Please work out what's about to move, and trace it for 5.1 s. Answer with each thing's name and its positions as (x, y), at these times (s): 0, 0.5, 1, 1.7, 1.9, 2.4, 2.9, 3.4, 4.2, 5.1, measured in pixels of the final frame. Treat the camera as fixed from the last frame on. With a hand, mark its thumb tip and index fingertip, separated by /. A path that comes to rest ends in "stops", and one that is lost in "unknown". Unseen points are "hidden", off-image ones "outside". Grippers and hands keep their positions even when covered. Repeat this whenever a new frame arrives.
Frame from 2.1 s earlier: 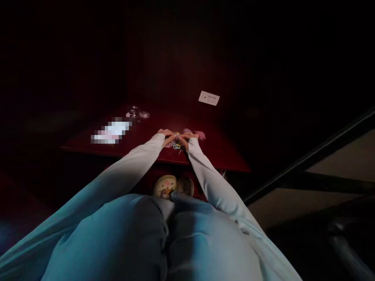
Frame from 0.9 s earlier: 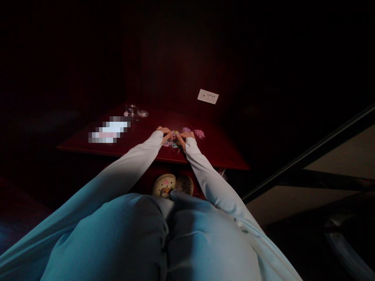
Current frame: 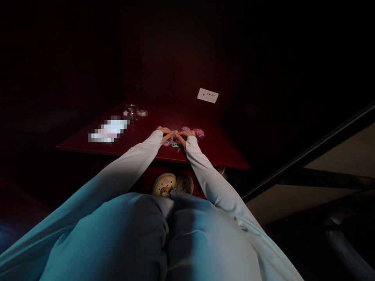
small pink hair tie: hidden hidden hidden hidden hidden hidden hidden (181, 133) (179, 133) (205, 135)
right hand: (174, 133)/(175, 137) (174, 133)/(174, 137) (176, 131)/(176, 136) (175, 132)/(176, 137) (176, 131)/(176, 136) (181, 128)/(179, 132) (176, 131)/(176, 135) (181, 128)/(178, 135) (177, 131)/(177, 136) (207, 133)/(206, 137)

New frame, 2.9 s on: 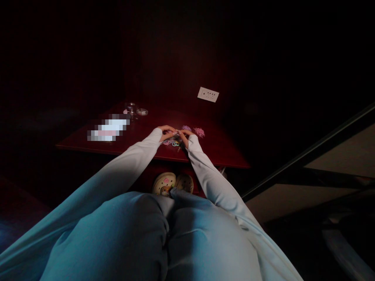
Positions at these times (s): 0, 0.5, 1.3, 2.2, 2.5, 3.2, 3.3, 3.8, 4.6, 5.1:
small pink hair tie: hidden (182, 132) (179, 132) (205, 134) hidden hidden hidden hidden hidden hidden
right hand: (177, 130)/(176, 134) (182, 127)/(178, 135) (177, 130)/(178, 135) (207, 132)/(206, 136) unknown

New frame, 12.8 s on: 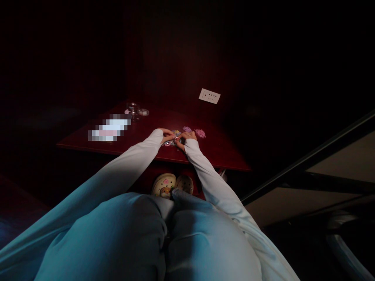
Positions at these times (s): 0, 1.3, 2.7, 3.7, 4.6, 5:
small pink hair tie: hidden (177, 137) (183, 132) (198, 130) hidden hidden
right hand: (176, 140)/(176, 140) (174, 140)/(177, 139) (183, 130)/(183, 136) (200, 125)/(199, 131) (180, 134)/(180, 139) (176, 136)/(176, 139)

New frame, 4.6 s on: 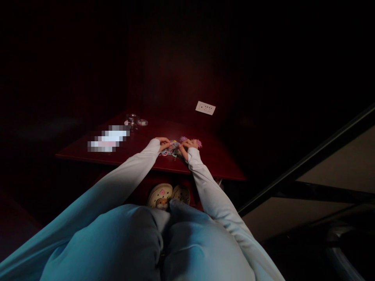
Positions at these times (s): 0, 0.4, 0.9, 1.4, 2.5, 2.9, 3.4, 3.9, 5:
left hand: (176, 143)/(170, 145) (176, 144)/(170, 145) (174, 137)/(170, 141) (161, 143)/(166, 139) (162, 144)/(167, 145) (164, 146)/(168, 146) (163, 147)/(168, 146) (166, 145)/(168, 146) (167, 143)/(167, 146)
right hand: (177, 143)/(177, 148) (173, 145)/(173, 149) (188, 135)/(188, 139) (195, 142)/(190, 143) (174, 150)/(171, 148) (171, 149)/(171, 148) (169, 149)/(170, 149) (173, 145)/(173, 146) (173, 145)/(173, 147)

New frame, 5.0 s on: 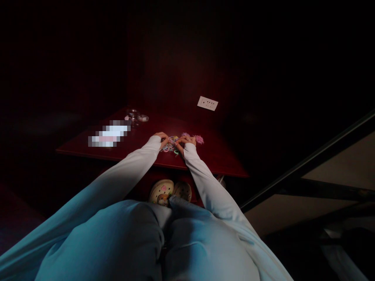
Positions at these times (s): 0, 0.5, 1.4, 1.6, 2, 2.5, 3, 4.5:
small pink hair tie: (173, 141) hidden hidden hidden hidden hidden (178, 140) (202, 141)
right hand: (174, 142)/(175, 143) (174, 142)/(174, 144) (176, 139)/(174, 142) (174, 140)/(173, 143) (175, 139)/(175, 142) (174, 140)/(174, 142) (177, 138)/(177, 141) (204, 139)/(204, 141)

